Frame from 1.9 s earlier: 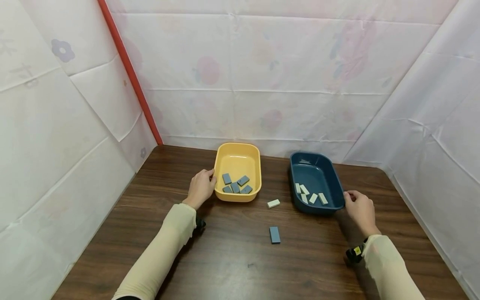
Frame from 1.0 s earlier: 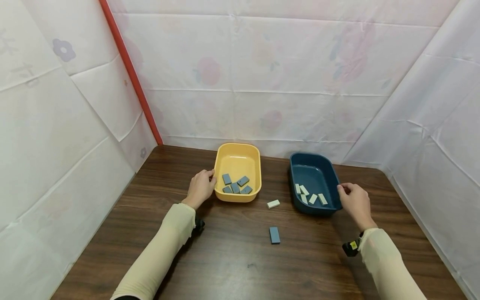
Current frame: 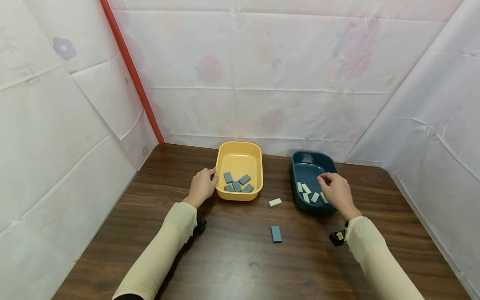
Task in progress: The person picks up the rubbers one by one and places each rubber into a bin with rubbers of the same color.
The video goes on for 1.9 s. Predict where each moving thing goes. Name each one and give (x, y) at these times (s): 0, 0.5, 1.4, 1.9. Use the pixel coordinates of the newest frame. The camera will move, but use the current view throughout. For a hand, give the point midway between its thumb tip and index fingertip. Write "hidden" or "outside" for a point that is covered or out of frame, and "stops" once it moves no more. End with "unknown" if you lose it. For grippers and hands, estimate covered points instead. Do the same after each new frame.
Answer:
right hand: (314, 179) (298, 178) (276, 185) (267, 193)

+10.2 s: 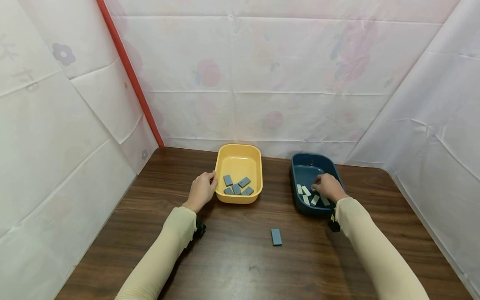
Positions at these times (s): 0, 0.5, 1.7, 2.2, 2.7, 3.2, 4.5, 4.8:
left hand: (209, 175) (210, 175) (210, 175) (209, 175) (209, 175) (210, 175) (253, 200) (265, 210)
right hand: (307, 186) (311, 183) (328, 183) (336, 187) (339, 195) stops

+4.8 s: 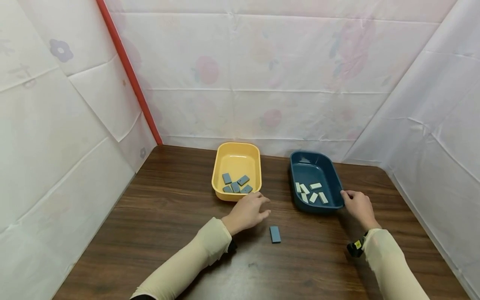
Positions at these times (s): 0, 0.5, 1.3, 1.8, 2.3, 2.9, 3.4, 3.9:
blue-grey rubber: (275, 234) (275, 234) (277, 235) (277, 235) (277, 232) (274, 220) (267, 208) hidden
left hand: (264, 208) (274, 226) (275, 240) (274, 239) (274, 237) (272, 223) (265, 210) unknown

